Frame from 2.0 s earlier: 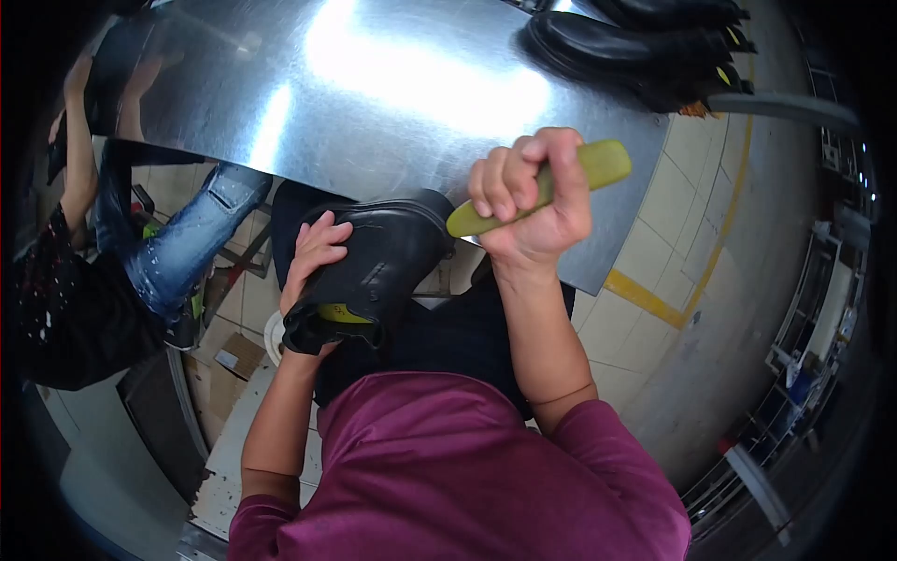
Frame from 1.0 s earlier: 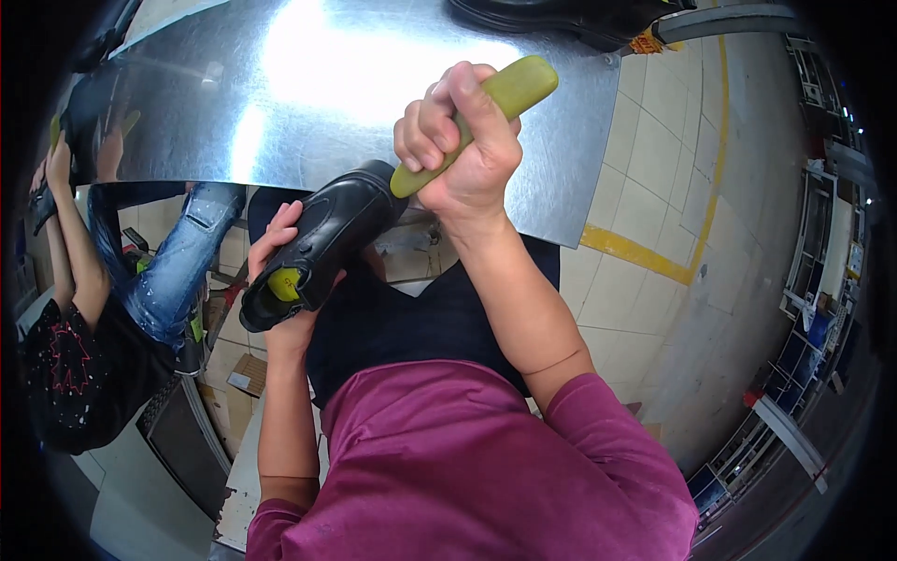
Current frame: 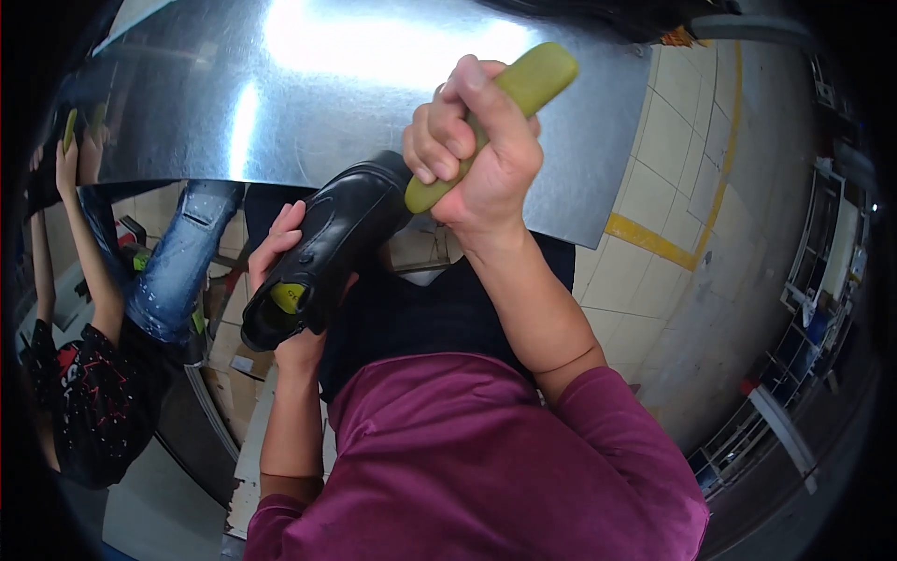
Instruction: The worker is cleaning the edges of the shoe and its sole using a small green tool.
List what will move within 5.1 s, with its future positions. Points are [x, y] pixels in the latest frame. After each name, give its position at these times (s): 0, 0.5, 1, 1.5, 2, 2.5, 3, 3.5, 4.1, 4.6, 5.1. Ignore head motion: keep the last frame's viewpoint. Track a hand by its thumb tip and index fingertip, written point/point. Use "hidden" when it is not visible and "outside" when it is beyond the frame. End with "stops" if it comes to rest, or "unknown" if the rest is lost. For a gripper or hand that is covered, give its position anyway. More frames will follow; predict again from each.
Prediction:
green edge-cleaning tool: [491, 123] [499, 155] [483, 137] [347, 97] [464, 66] [590, 163] [485, 52] [299, 2] [233, 26] [208, 49] [407, 24]
black ankle boot: [329, 245] [325, 236] [329, 240] [341, 261] [357, 246] [398, 192] [370, 188] [371, 176] [374, 176] stops
left hand: [355, 273]/[295, 231] [352, 267]/[288, 222] [361, 270]/[302, 229] [364, 282]/[313, 247] [366, 288]/[355, 248] [391, 249]/[394, 200] [393, 254]/[403, 225] [398, 246]/[423, 226] [404, 248]/[429, 233] [411, 247]/[433, 228] [400, 244]/[425, 233]
right hand: [475, 69]/[459, 103] [498, 79]/[471, 111] [459, 71]/[459, 97] [293, 92]/[324, 100] [403, 31]/[396, 39] [578, 110]/[545, 85] [412, 11]/[417, 23] [235, 4]/[268, 13] [183, 26]/[214, 27] [161, 43]/[187, 49] outside/[365, 12]

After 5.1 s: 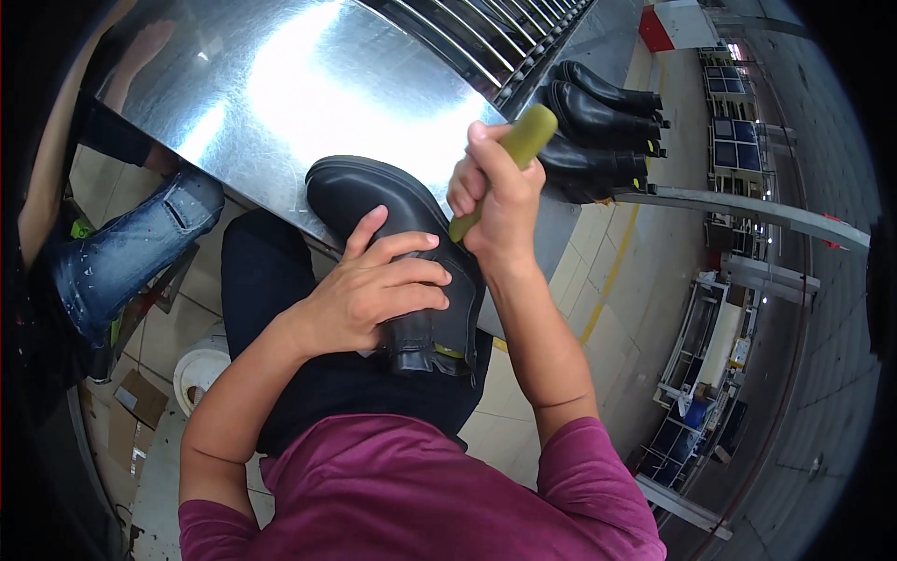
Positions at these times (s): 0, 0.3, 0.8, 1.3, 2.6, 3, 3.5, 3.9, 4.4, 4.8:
green edge-cleaning tool: [502, 171] [440, 121] [333, 77] [515, 128] [443, 218] [412, 178] [396, 164] [489, 221] [465, 228] [471, 205]
black ankle boot: [406, 255] [407, 256] [404, 254] [407, 238] [286, 300] [289, 300] [285, 291] [305, 185] [330, 188] [316, 195]
left hand: [400, 312]/[438, 307] [401, 308]/[444, 299] [410, 307]/[453, 298] [425, 286]/[464, 243] [270, 365]/[245, 308] [263, 362]/[252, 300] [232, 316]/[239, 278] [257, 173]/[259, 68] [397, 260]/[395, 216] [395, 270]/[399, 230]
right hand: [478, 123]/[475, 143] [388, 92]/[405, 108] [277, 59]/[301, 70] [468, 99]/[475, 103] [453, 175]/[439, 165] [388, 141]/[382, 143] [366, 140]/[367, 145] [488, 177]/[471, 171] [470, 187]/[463, 177] [460, 167]/[455, 161]

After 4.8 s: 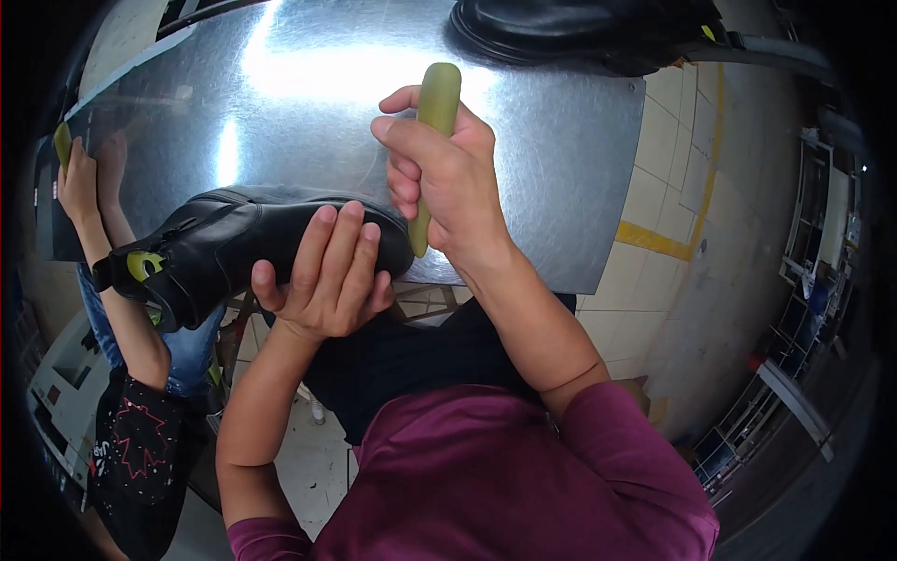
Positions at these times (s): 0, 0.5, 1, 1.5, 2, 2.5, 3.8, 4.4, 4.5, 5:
green edge-cleaning tool: [430, 157] [375, 128] [442, 55] [424, 47] [410, 50] [404, 68] [543, 203] [562, 216] [562, 215] [420, 179]
black ankle boot: [252, 250] [262, 249] [284, 227] [297, 513] outside outside hidden hidden hidden hidden
black ankle boot: [584, 32] [584, 32] [584, 32] [584, 32] [584, 32] [584, 32] [539, 53] [285, 304] [296, 304] [326, 319]
left hand: [379, 267]/[364, 222] [379, 259]/[370, 229] [269, 243]/[191, 191] [300, 523]/[258, 509] outside outside [550, 56]/[498, 13] [308, 329]/[246, 310] [330, 333]/[251, 312] [365, 331]/[299, 297]
right hand: [382, 123]/[384, 111] [330, 102]/[330, 87] [409, 20]/[404, 12] [385, 13]/[382, 7] [371, 21]/[368, 13] [394, 24]/[388, 14] [531, 175]/[524, 152] [550, 180]/[546, 157] [539, 177]/[540, 156] [368, 133]/[351, 148]

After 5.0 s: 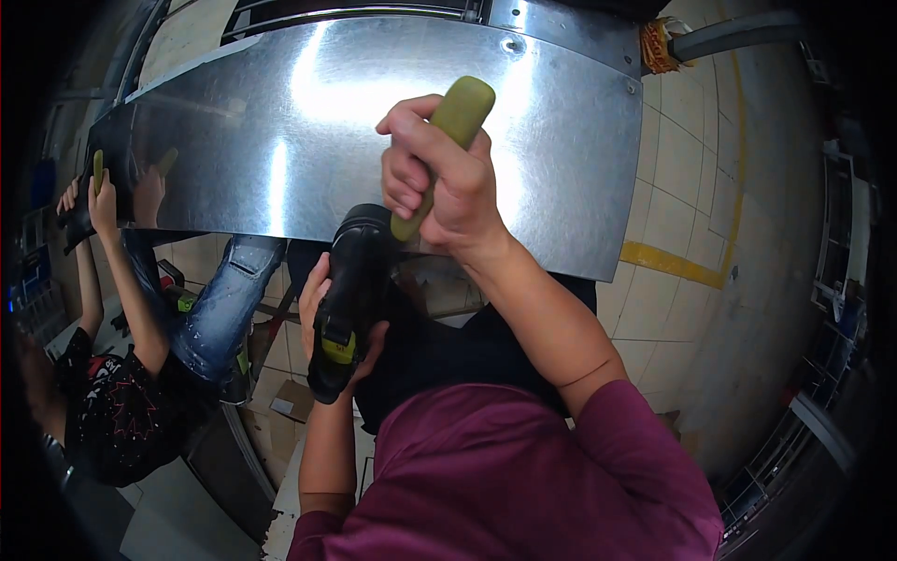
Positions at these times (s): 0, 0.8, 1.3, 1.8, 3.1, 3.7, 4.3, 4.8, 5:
green edge-cleaning tool: [442, 157] [323, 151] [389, 127] [363, 59] [347, 59] [331, 30] [333, 77] [355, 146] [442, 153]
black ankle boot: [353, 297] [354, 304] [325, 295] [285, 241] [283, 237] [303, 214] [295, 226] [292, 244] [297, 243]
left hand: [390, 318]/[330, 274] [367, 308]/[348, 284] [370, 317]/[318, 262] [289, 201]/[287, 185] [297, 214]/[307, 198] [314, 199]/[321, 190] [304, 200]/[311, 190] stops
right hand: [399, 116]/[385, 132] [283, 152]/[296, 162] [360, 81]/[351, 124] [313, 32]/[323, 75] [297, 37]/[318, 50] [284, 18]/[308, 24] [284, 60]/[312, 83] [316, 147]/[341, 169] [431, 106]/[392, 116]

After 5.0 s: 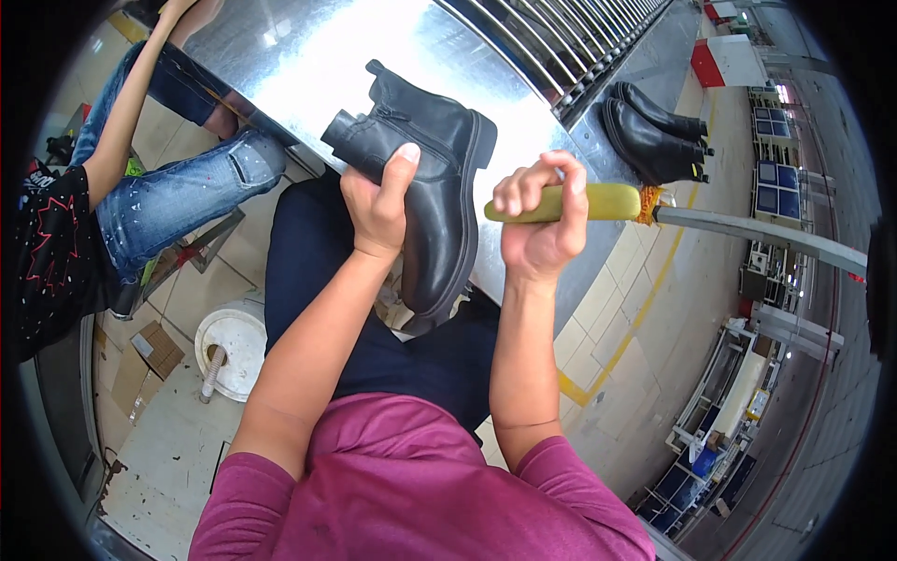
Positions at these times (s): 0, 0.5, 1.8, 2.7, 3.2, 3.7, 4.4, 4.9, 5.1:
green edge-cleaning tool: [563, 203] [535, 128] [533, 150] [440, 400] [550, 249] [515, 154] [593, 227] [581, 244] [583, 235]
black ankle boot: [421, 182] [420, 178] [420, 181] [421, 182] [349, 217] [359, 233] [443, 233] [470, 234] [467, 231]
left hand: [407, 149]/[411, 152] [403, 154]/[409, 147] [406, 147]/[411, 149] [427, 189]/[419, 161] [347, 262]/[325, 200] [365, 280]/[341, 213] [420, 283]/[465, 255] [440, 283]/[462, 255] [441, 287]/[470, 260]
right hand: [581, 177]/[549, 161] [542, 78]/[532, 85] [528, 108]/[514, 135] [398, 400]/[402, 377] [545, 214]/[525, 227] [522, 107]/[500, 131] [597, 193]/[578, 159] [569, 211]/[560, 204] [566, 199]/[556, 201]

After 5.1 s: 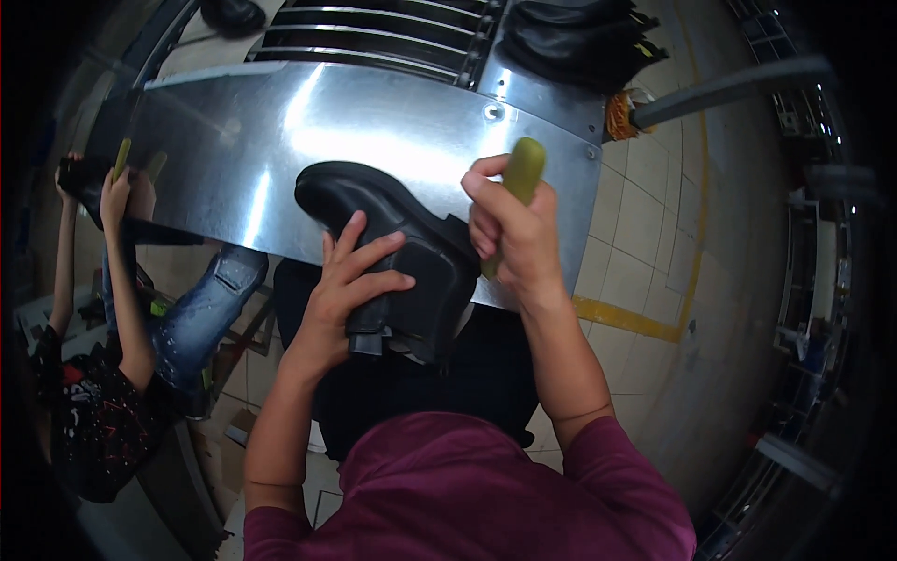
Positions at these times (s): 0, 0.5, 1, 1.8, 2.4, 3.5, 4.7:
green edge-cleaning tool: [512, 205] [389, 117] [311, 99] [379, 106] [390, 40] [549, 222] [533, 160]
black ankle boot: [399, 255] [394, 251] [398, 245] [398, 248] [408, 229] [395, 182] [395, 195]
left hand: [400, 316]/[411, 283] [406, 319]/[425, 289] [416, 324]/[437, 293] [417, 320]/[430, 288] [403, 276]/[436, 221] [467, 234]/[460, 155] [478, 230]/[472, 168]
right hand: [466, 179]/[464, 185] [337, 104]/[358, 106] [264, 101]/[281, 102] [325, 99]/[347, 103] [342, 23]/[357, 29] [555, 187]/[545, 190] [528, 120]/[527, 134]

